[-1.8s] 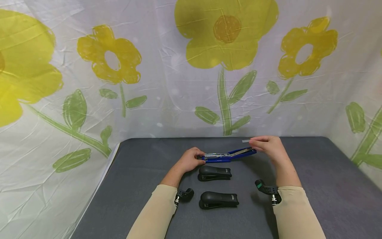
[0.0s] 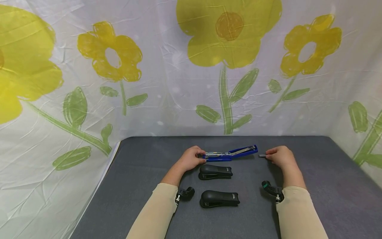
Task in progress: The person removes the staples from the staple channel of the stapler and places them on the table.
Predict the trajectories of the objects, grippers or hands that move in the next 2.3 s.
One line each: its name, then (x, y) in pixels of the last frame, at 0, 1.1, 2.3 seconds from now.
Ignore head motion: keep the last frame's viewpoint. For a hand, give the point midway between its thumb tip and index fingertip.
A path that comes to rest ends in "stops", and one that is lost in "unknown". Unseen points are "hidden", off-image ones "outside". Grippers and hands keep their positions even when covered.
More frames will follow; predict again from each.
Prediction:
right hand: (262, 155) (263, 142) (212, 153)

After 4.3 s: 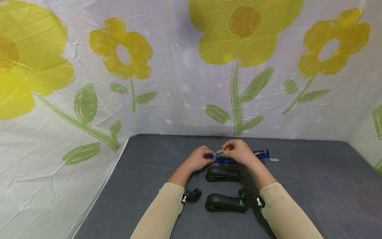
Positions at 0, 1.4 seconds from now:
silver staple strip: (220, 151) (254, 144)
right hand: (220, 151) (254, 144)

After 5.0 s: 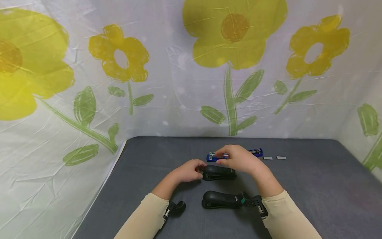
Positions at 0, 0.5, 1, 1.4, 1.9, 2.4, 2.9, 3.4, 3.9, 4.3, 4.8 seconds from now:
black stapler: (219, 173) (216, 172) (216, 173) (220, 173) (223, 174) (227, 174) (231, 175) stops
right hand: (212, 158) (208, 170) (208, 169) (213, 157) (224, 159) (235, 159) (247, 165) (257, 171) (255, 171) (239, 163) (227, 167)

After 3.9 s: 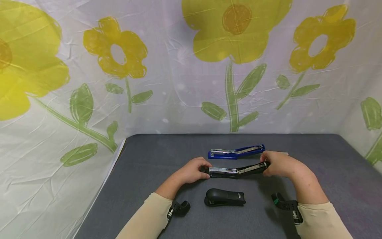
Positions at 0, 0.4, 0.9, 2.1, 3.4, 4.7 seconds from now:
silver staple strip: hidden hidden hidden hidden (220, 169) (248, 159)
right hand: (258, 168) (241, 160) (229, 165) (222, 172) (218, 166) (246, 160)

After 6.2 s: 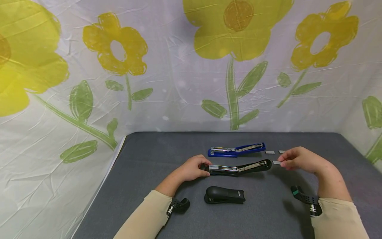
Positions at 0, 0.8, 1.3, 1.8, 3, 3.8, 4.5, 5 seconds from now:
silver staple strip: (277, 163) (273, 173) stops
right hand: (276, 163) (272, 174) (271, 164) (261, 152) (216, 171) (212, 166) (212, 165) (218, 163)

